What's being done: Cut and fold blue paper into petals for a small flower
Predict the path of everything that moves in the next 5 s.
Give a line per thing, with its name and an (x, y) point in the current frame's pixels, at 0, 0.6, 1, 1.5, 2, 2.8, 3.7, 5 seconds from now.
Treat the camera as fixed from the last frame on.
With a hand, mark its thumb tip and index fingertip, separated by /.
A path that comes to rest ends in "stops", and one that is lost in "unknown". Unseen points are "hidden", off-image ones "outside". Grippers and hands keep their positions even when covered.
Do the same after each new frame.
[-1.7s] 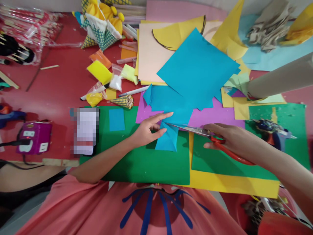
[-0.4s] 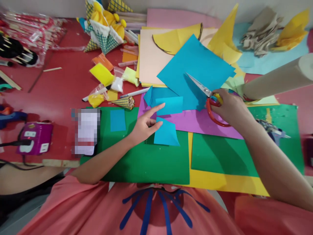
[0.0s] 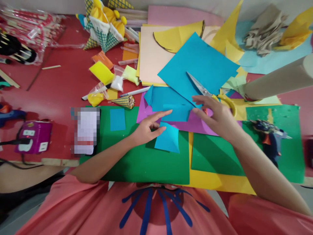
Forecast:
creased blue paper square: (168, 138) (164, 134) (167, 124) (168, 127) (168, 122) (176, 121) (173, 120) (165, 118)
blue paper offcut strip: (176, 112) (182, 72) (177, 71) stops
left hand: (166, 128)/(172, 111) (162, 122)/(168, 109) (162, 120)/(164, 109) (166, 124)/(165, 124) (160, 115)/(158, 118) (160, 116)/(158, 120) (169, 129)/(167, 114) (161, 115)/(159, 108)
right hand: (194, 109)/(192, 98) (202, 88)/(207, 73) (170, 127)/(168, 117) (172, 126)/(169, 126) (185, 113)/(185, 118) (193, 110)/(190, 117) (182, 118)/(180, 126) (177, 127)/(167, 124)

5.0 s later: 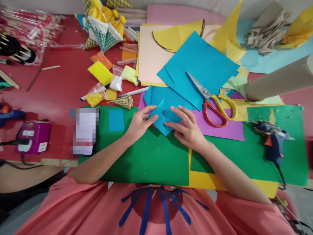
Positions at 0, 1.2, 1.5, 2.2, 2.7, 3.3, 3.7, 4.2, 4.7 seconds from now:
creased blue paper square: (164, 118) (168, 126) (165, 123) (161, 124) (159, 125) (159, 125) (159, 125) (161, 124) (166, 121)
left hand: (160, 115)/(158, 108) (167, 126)/(165, 110) (168, 127)/(166, 123) (165, 124)/(160, 124) (165, 124)/(157, 127) (165, 124)/(157, 127) (165, 124)/(157, 127) (167, 125)/(162, 125) (166, 122)/(158, 126)
right hand: (177, 128)/(166, 125) (172, 123)/(174, 116) (171, 124)/(175, 117) (169, 126)/(170, 126) (168, 128)/(168, 127) (168, 127)/(168, 127) (168, 127)/(168, 127) (170, 125)/(170, 127) (175, 121)/(175, 124)

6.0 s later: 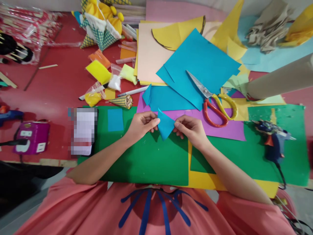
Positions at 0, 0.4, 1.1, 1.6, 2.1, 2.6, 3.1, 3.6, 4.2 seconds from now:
creased blue paper square: (165, 124) (165, 124) (164, 126) (164, 126) (165, 126) (164, 128) (167, 121) (166, 120) (169, 118)
left hand: (162, 120)/(157, 124) (161, 119)/(156, 124) (159, 118)/(154, 122) (158, 116)/(153, 121) (156, 114)/(153, 119) (155, 113)/(152, 118) (166, 124)/(158, 129) stops
right hand: (174, 122)/(175, 126) (174, 123)/(175, 127) (173, 124)/(175, 127) (172, 125)/(175, 128) (173, 125)/(175, 128) (172, 126)/(174, 129) (175, 121)/(177, 125) (175, 121)/(178, 126) (178, 119)/(182, 124)

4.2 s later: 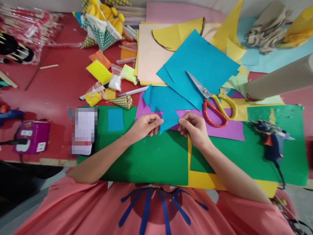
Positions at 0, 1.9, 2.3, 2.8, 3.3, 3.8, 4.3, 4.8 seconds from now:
creased blue paper square: (169, 117) (174, 112) (174, 112) (175, 112) (171, 117) (167, 121) (170, 119) (170, 119)
left hand: (166, 121)/(158, 129) (166, 124)/(160, 130) (166, 124)/(159, 131) (166, 125)/(160, 130) (165, 126)/(160, 131) (163, 122)/(157, 129) (163, 122)/(160, 121) (166, 132)/(164, 119)
right hand: (178, 119)/(182, 124) (184, 114)/(186, 120) (184, 114)/(186, 119) (185, 114)/(187, 119) (181, 117)/(183, 121) (177, 120)/(177, 124) (178, 119)/(179, 122) (178, 119)/(181, 124)

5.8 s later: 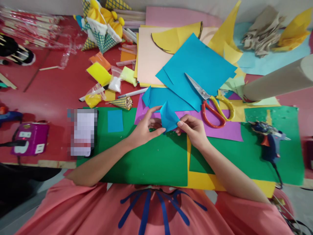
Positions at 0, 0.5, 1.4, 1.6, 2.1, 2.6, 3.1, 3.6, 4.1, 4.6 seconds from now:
creased blue paper square: (169, 118) (164, 120) (168, 127) (170, 130) (163, 115) (169, 119) (167, 120) (169, 121) (167, 126) (167, 126)
left hand: (165, 130)/(162, 108) (157, 127)/(159, 106) (163, 125)/(164, 121) (162, 127)/(166, 125) (157, 115)/(148, 125) (155, 121)/(156, 104) (162, 128)/(159, 123) (161, 123)/(160, 110) (162, 124)/(163, 120) (162, 123)/(163, 119)
right hand: (177, 122)/(179, 127) (176, 124)/(180, 129) (173, 125)/(170, 122) (176, 125)/(171, 124) (178, 123)/(173, 111) (177, 127)/(172, 122) (172, 132)/(171, 125) (173, 125)/(181, 119) (171, 124)/(171, 123) (171, 124)/(170, 123)

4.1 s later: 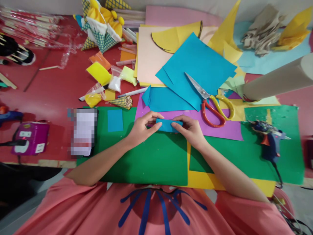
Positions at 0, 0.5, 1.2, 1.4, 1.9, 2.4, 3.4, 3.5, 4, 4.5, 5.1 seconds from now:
creased blue paper square: (167, 125) (167, 125) (166, 123) (166, 122) (166, 123) (165, 127) (163, 137) (163, 137) (167, 124) stops
left hand: (162, 123)/(163, 119) (162, 122)/(163, 118) (159, 120)/(162, 116) (158, 119)/(161, 114) (158, 119)/(161, 115) (161, 123)/(165, 121) (164, 133)/(163, 124) (164, 130)/(162, 121) (166, 125)/(161, 127) (165, 123)/(160, 126) (163, 122)/(158, 124)
right hand: (171, 124)/(171, 123) (171, 124)/(170, 122) (174, 122)/(174, 120) (175, 121)/(177, 119) (174, 120)/(176, 120) (172, 123)/(173, 124) (167, 136)/(168, 139) (167, 135)/(170, 139) (171, 125)/(173, 129) stops

